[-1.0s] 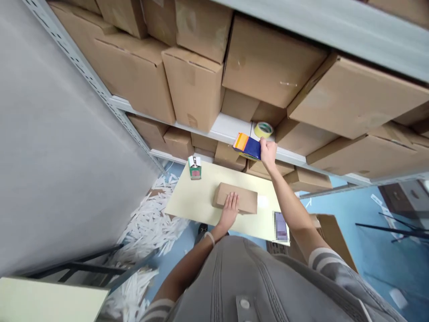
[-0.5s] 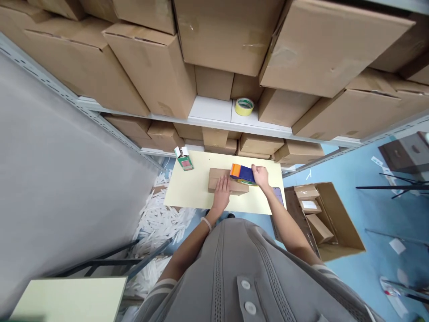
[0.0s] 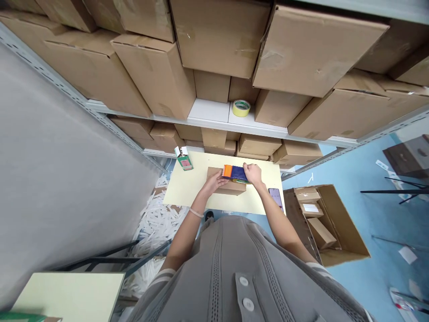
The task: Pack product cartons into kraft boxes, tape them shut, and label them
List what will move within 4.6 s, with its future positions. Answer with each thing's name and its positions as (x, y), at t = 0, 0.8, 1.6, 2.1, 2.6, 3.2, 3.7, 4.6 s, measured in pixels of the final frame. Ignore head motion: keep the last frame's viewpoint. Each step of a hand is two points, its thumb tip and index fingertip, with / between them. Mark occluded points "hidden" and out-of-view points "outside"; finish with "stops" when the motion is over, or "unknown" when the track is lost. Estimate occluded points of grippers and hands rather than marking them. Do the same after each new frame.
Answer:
orange and blue tape dispenser: (236, 173) (224, 172) (219, 173) (218, 174) (225, 174) (262, 183) (257, 184) (235, 124)
left hand: (222, 171)/(226, 173) (203, 170)/(201, 171) (206, 179)/(206, 180) (215, 192)/(217, 167) stops
right hand: (245, 163)/(245, 174) (233, 162)/(235, 171) (226, 163)/(231, 169) (225, 163)/(230, 169) (231, 163)/(236, 169) (267, 174)/(271, 181) (264, 175)/(266, 181) (238, 127)/(243, 127)

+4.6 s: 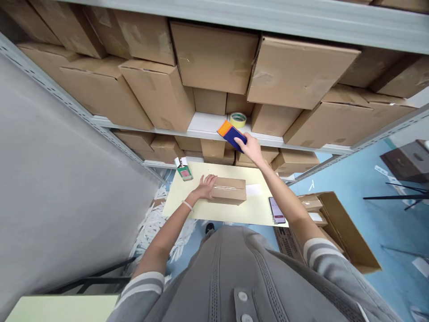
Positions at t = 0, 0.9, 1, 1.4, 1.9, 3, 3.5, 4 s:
orange and blue tape dispenser: (232, 135) (215, 124) stops
small kraft box: (227, 191) (226, 188) (226, 188) (228, 182) (229, 168) (222, 189) (197, 209) outside
left hand: (212, 201)/(217, 178) (206, 185)/(200, 176) (197, 183)/(198, 182) (202, 181)/(212, 183) (186, 180)/(197, 174) (194, 197)/(197, 191) (149, 253)/(155, 233) outside
right hand: (235, 138)/(240, 138) (251, 156)/(252, 153) (256, 175)/(253, 177) (254, 186)/(247, 182) (270, 180)/(260, 177) (247, 197)/(246, 187) (219, 195)/(213, 190) (154, 279)/(150, 278)

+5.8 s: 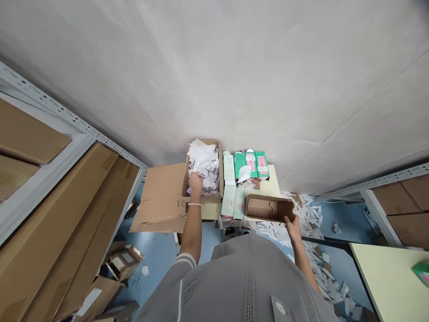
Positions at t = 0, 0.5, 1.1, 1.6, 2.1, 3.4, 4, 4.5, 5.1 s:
small kraft box: (269, 209) (269, 207) (272, 207) (270, 208) (316, 240) outside outside stops
green and white product carton: (422, 273) (422, 273) (422, 273) (422, 273) (422, 273) (422, 273) (422, 273) outside outside
bunch of white paper filler: (196, 179) (258, 188) (275, 207) (266, 209) (317, 236) outside outside stops
left hand: (202, 174)/(202, 173) (246, 191)/(250, 190) (267, 216)/(272, 206) (255, 221)/(255, 208) (283, 235)/(287, 222) outside outside outside outside
right hand: (285, 217)/(290, 214) (286, 214)/(289, 211) (287, 215)/(290, 211) (287, 218)/(290, 213) (330, 264)/(338, 262) outside outside outside outside

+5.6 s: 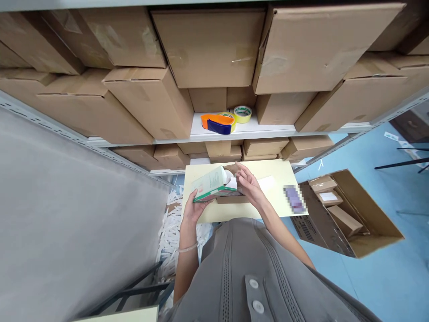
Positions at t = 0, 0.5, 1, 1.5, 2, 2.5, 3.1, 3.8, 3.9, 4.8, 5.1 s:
green and white product carton: (213, 183) (224, 181) (237, 186) (237, 191) (235, 192) (234, 194) (233, 196) (235, 196) (235, 196) (234, 192) (234, 192)
left hand: (198, 189)/(203, 185) (210, 184)/(203, 175) (223, 182)/(217, 176) (223, 190)/(223, 186) (224, 190)/(220, 181) (228, 200)/(217, 187) (236, 202)/(234, 195) (221, 216)/(220, 200) (224, 216)/(222, 199) (228, 206)/(227, 201) (225, 201)/(225, 203)
right hand: (239, 179)/(236, 163) (247, 179)/(244, 169) (254, 188)/(252, 182) (253, 192)/(251, 187) (253, 188)/(255, 178) (252, 194)/(255, 185) (242, 202)/(241, 199) (259, 203)/(252, 192) (256, 202)/(252, 192) (251, 196)/(250, 196) (248, 190)/(252, 193)

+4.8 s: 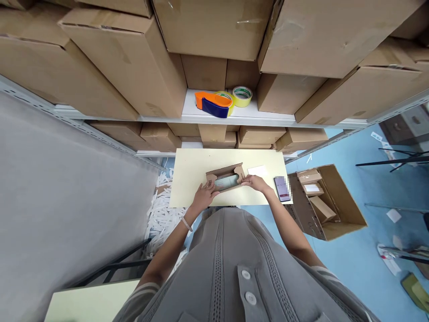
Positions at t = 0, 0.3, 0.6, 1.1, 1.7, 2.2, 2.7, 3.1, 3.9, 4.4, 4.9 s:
orange and blue tape dispenser: (214, 104) (214, 104) (214, 104) (214, 104) (214, 104) (214, 104) (214, 104) (210, 104) (238, 168) (232, 173) (231, 175)
left hand: (218, 193)/(218, 188) (215, 188)/(215, 189) (212, 182)/(204, 174) (213, 185)/(214, 174) (212, 189)/(216, 181) (214, 181)/(214, 171) (223, 186)/(226, 174) (221, 185)/(226, 174) (221, 186)/(226, 174) (216, 168)/(222, 169) (223, 174)/(224, 170)
right hand: (241, 184)/(241, 184) (239, 179)/(242, 182) (239, 176)/(245, 171) (240, 177)/(231, 167) (237, 187)/(231, 177) (228, 186)/(229, 171) (228, 162)/(226, 155) (209, 105)/(217, 102) (247, 156)/(251, 168) (240, 162)/(244, 175) (238, 164)/(242, 176)

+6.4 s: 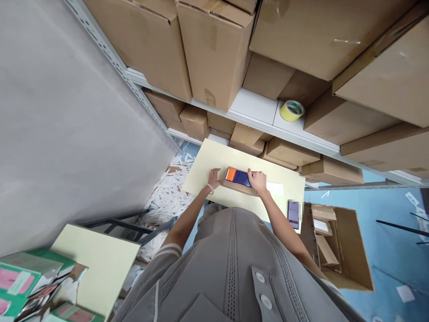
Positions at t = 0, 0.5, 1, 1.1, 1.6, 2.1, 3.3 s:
orange and blue tape dispenser: (239, 177) (240, 176) (293, 195) (296, 199) (270, 189) (263, 186) (257, 106)
left hand: (223, 182)/(222, 169) (229, 191)/(236, 167) (228, 188)/(236, 168) (228, 188)/(236, 167) (228, 188)/(236, 168) (223, 184)/(232, 164) (224, 189)/(230, 168)
right hand: (249, 170)/(250, 180) (249, 170)/(250, 179) (301, 190)/(303, 199) (305, 193)/(307, 202) (277, 183)/(278, 188) (267, 179)/(270, 182) (255, 110)/(261, 108)

